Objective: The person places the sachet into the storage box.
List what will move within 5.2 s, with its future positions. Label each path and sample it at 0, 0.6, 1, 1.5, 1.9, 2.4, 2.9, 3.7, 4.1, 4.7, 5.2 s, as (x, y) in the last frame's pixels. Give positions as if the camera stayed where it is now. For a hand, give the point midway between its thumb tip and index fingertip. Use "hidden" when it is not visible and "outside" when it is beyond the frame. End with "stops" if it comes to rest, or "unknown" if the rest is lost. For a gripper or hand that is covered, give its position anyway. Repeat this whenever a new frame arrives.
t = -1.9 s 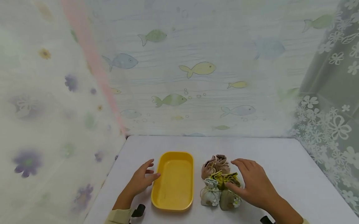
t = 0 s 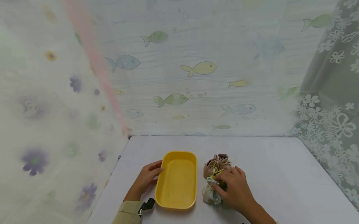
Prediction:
pale blue drawstring sachet: (212, 194) (210, 186) (207, 182) (201, 174) (192, 168) (185, 163) (180, 160) (175, 160) stops
right hand: (211, 183) (208, 176) (207, 172) (200, 165) (191, 158) (183, 153) (177, 152) (173, 152) (172, 153) (172, 152) (180, 156)

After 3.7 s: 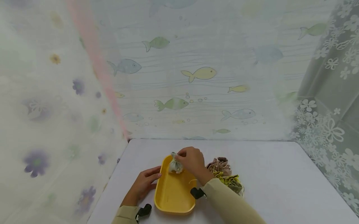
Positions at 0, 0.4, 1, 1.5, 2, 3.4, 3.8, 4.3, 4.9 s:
olive-grey drawstring sachet: (238, 190) (238, 190) (238, 190) (238, 190) (238, 190) (238, 190) (238, 190) (239, 202) (238, 203)
right hand: (174, 156) (172, 157) (173, 156) (181, 160) (193, 165) (224, 180) (230, 184) (231, 188) (230, 190)

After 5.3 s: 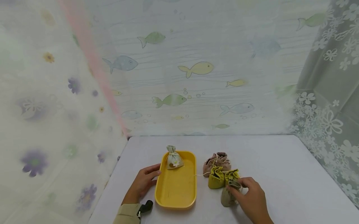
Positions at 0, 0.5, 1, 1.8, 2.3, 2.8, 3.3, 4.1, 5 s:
olive-grey drawstring sachet: (228, 195) (222, 193) (217, 188) (207, 183) (201, 178) (195, 174) (191, 164) (187, 155) (182, 158)
right hand: (228, 185) (224, 183) (219, 179) (207, 174) (201, 168) (194, 164) (191, 154) (185, 147) (178, 150)

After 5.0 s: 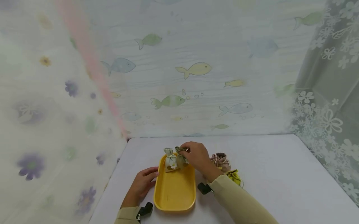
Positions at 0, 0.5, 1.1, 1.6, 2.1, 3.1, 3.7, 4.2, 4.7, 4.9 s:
right hand: (177, 151) (177, 152) (181, 156) (182, 157) (189, 156) (203, 160) (206, 167) (209, 172) (212, 175) (212, 174)

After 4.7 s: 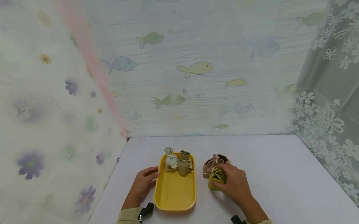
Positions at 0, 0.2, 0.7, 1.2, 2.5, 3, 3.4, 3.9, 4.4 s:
yellow drawstring sachet: (216, 180) (216, 180) (216, 180) (216, 180) (210, 175) (205, 173) (196, 170) (186, 171) (179, 172)
right hand: (212, 175) (212, 174) (214, 174) (214, 173) (209, 167) (203, 165) (195, 162) (183, 163) (177, 165)

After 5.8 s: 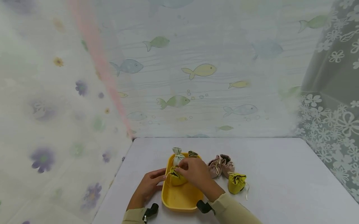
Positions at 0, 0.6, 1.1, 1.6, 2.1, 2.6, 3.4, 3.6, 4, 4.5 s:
yellow drawstring sachet: (236, 184) (236, 184) (236, 184) (236, 184) (236, 184) (236, 183) (233, 181) (232, 181) (229, 179) (223, 176)
right hand: (175, 169) (183, 169) (197, 172) (214, 170) (226, 170) (229, 174) (230, 171) (230, 170) (228, 167) (221, 164)

